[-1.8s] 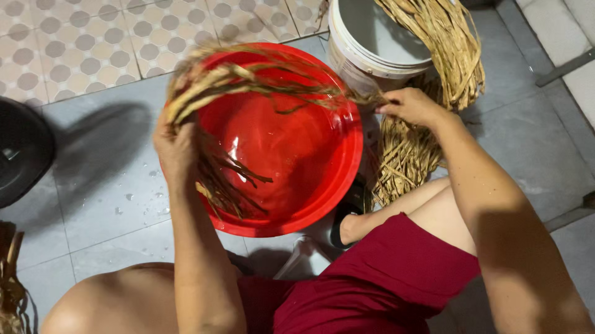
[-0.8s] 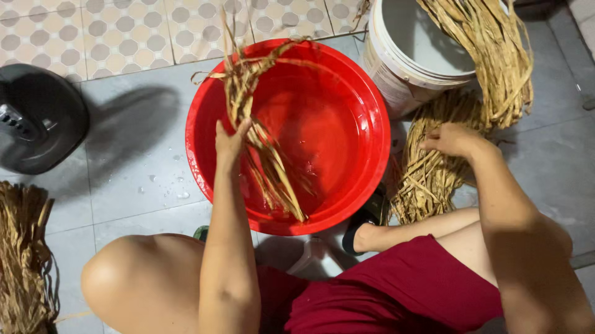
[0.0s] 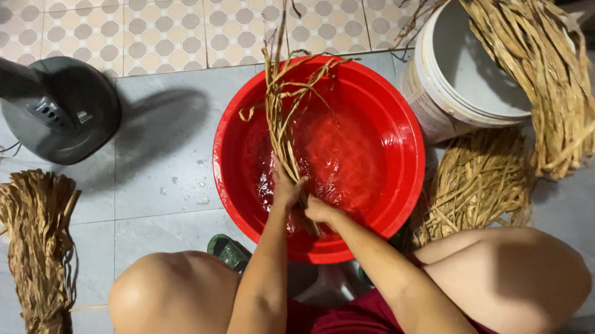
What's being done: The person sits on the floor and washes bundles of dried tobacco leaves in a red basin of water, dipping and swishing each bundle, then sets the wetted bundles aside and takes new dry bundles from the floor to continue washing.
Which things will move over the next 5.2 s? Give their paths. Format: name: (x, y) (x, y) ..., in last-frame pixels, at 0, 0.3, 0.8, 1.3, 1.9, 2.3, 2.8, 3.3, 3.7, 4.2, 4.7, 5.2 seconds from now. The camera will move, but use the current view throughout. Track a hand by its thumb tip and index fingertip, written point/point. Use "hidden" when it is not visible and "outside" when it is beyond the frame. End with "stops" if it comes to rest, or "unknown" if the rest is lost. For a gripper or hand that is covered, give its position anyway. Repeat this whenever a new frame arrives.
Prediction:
bundle of dried tobacco leaves: (284, 148) (288, 152) (298, 168) (311, 177) (345, 150) (308, 147) (305, 147) (302, 146) (310, 139) (324, 153) (324, 148) (340, 153)
left hand: (310, 175)/(268, 148) (295, 189)/(288, 170) (306, 214)/(303, 208) (339, 234)/(346, 226) (330, 179)/(325, 157) (283, 175)/(264, 164) (292, 193)/(275, 183) (321, 178)/(321, 170) (333, 178)/(326, 172) (294, 195)/(303, 196) (292, 185)/(292, 181) (250, 181)/(261, 186)
right hand: (296, 206)/(291, 187) (292, 210)/(291, 216) (339, 138)/(348, 140) (306, 183)/(315, 170) (329, 108)/(341, 78) (343, 138)/(349, 130) (335, 178)/(338, 184) (344, 156)/(341, 164) (330, 139)/(323, 155) (363, 154)/(356, 162) (299, 160)/(287, 172) (399, 143)/(379, 149)

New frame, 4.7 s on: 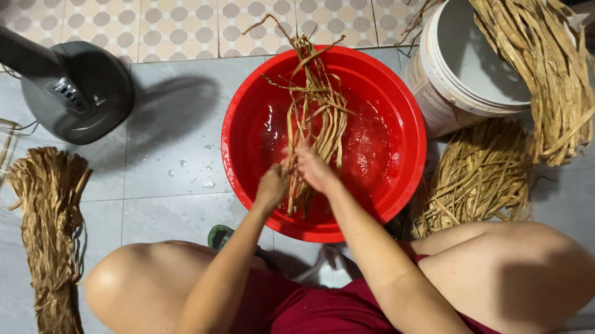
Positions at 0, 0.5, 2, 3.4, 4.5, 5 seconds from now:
bundle of dried tobacco leaves: (321, 130) (336, 135) (331, 140) (334, 138) (361, 135) (361, 132)
left hand: (287, 166)/(288, 163) (243, 153)/(254, 159) (288, 185)/(290, 198) (281, 161)/(276, 171) (239, 161)/(246, 177) (283, 163)/(278, 173)
right hand: (295, 140)/(283, 153) (397, 130)/(378, 136) (388, 137)/(377, 138) (325, 164)/(322, 164) (395, 129)/(383, 130) (325, 175)/(321, 173)

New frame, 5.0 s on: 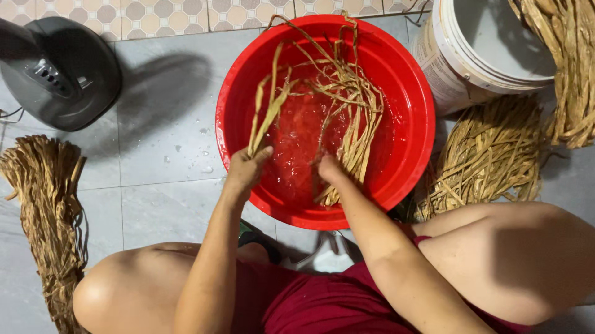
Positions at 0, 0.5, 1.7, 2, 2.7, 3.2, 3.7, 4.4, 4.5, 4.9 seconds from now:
bundle of dried tobacco leaves: (353, 111) (356, 107) (354, 97) (362, 92) (358, 98) (346, 90) (357, 106) (349, 102) (344, 102) (345, 98)
left hand: (271, 147)/(266, 157) (289, 156)/(289, 159) (280, 154)/(284, 154) (274, 147)/(275, 144) (298, 156)/(300, 165) (230, 143)/(241, 144) (275, 151)/(275, 157) (284, 151)/(287, 142) (284, 153)/(284, 138) (291, 152)/(292, 144)
right hand: (317, 156)/(314, 155) (285, 131)/(277, 141) (301, 139)/(300, 139) (276, 129)/(273, 137) (314, 124)/(307, 130) (398, 89)/(381, 90) (345, 156)/(357, 150) (336, 110)/(333, 114) (319, 114)/(315, 116) (314, 107)/(312, 109)

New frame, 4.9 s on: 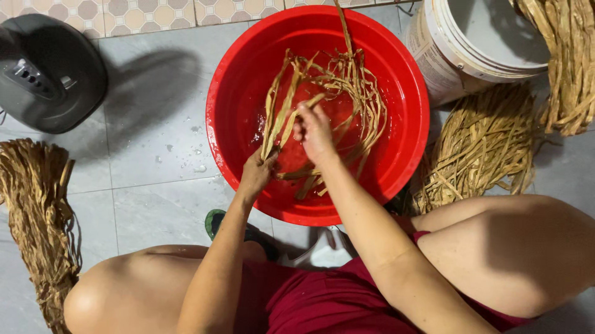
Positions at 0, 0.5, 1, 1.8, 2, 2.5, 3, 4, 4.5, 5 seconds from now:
bundle of dried tobacco leaves: (330, 93) (328, 99) (324, 91) (320, 93) (312, 95) (291, 76) (315, 80) (308, 102) (267, 57) (278, 89)
left hand: (278, 149)/(280, 140) (283, 159)/(284, 171) (237, 131)/(245, 135) (271, 144)/(268, 123) (282, 151)/(282, 141) (213, 139)/(220, 143) (265, 139)/(263, 146) (292, 161)/(294, 168) (201, 123)/(201, 136) (262, 145)/(260, 151)
right hand: (299, 102)/(297, 104) (343, 108)/(338, 101) (330, 126)/(336, 146) (285, 115)/(276, 118) (296, 116)/(287, 122) (401, 75)/(391, 76) (311, 161)/(314, 160) (329, 121)/(324, 111) (388, 95)/(389, 95) (339, 131)/(336, 136)

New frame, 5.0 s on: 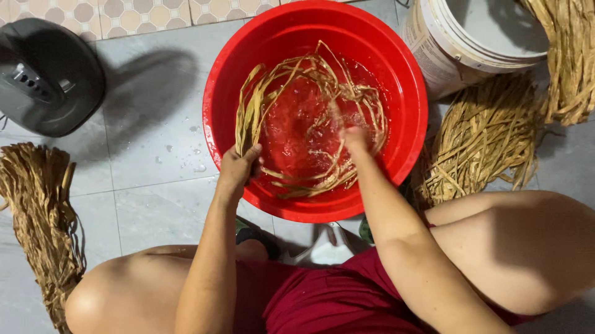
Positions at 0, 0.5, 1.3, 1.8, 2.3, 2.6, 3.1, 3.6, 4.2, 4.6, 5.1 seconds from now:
bundle of dried tobacco leaves: (274, 88) (289, 96) (280, 91) (285, 114) (273, 95) (296, 91) (283, 94) (293, 98) (251, 88) (264, 92) (275, 98)
left hand: (259, 145)/(257, 151) (301, 142)/(297, 125) (282, 152)/(283, 143) (272, 162)/(271, 170) (278, 147)/(275, 145) (298, 153)/(297, 144) (284, 147)/(285, 144) (295, 152)/(293, 165) (251, 134)/(252, 137) (269, 147)/(266, 151) (268, 152)/(261, 146)
right hand: (337, 129)/(334, 134) (307, 88)/(302, 83) (277, 120)/(273, 139) (380, 84)/(364, 97) (309, 131)/(301, 136) (323, 87)/(309, 103) (296, 108)/(286, 110) (303, 112)/(296, 111) (318, 137)/(318, 137) (319, 149)/(316, 148) (276, 135)/(274, 128)

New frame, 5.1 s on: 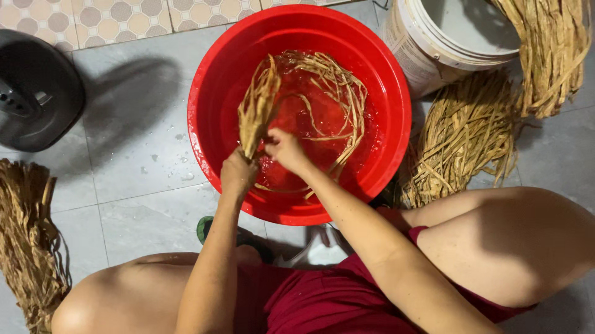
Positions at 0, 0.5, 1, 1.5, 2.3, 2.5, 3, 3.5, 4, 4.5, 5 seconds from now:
bundle of dried tobacco leaves: (260, 102) (274, 111) (205, 92) (243, 102) (278, 109) (254, 110) (236, 100) (245, 104) (268, 110) (274, 110) (202, 97)
left hand: (255, 156)/(248, 151) (275, 158)/(272, 170) (210, 140)/(217, 143) (254, 153)/(255, 157) (289, 166)/(284, 178) (257, 157)/(252, 168) (256, 147)/(254, 156) (263, 152)/(262, 154) (280, 162)/(279, 157) (280, 164)/(277, 172) (221, 137)/(224, 145)
right hand: (262, 139)/(260, 131) (314, 115)/(304, 121) (344, 101)/(339, 111) (332, 129)/(340, 129) (293, 132)/(283, 138) (347, 108)/(340, 102) (345, 134)/(359, 130) (351, 112)/(360, 114) (324, 84)/(318, 86) (311, 107)/(303, 116) (374, 94)/(377, 101)

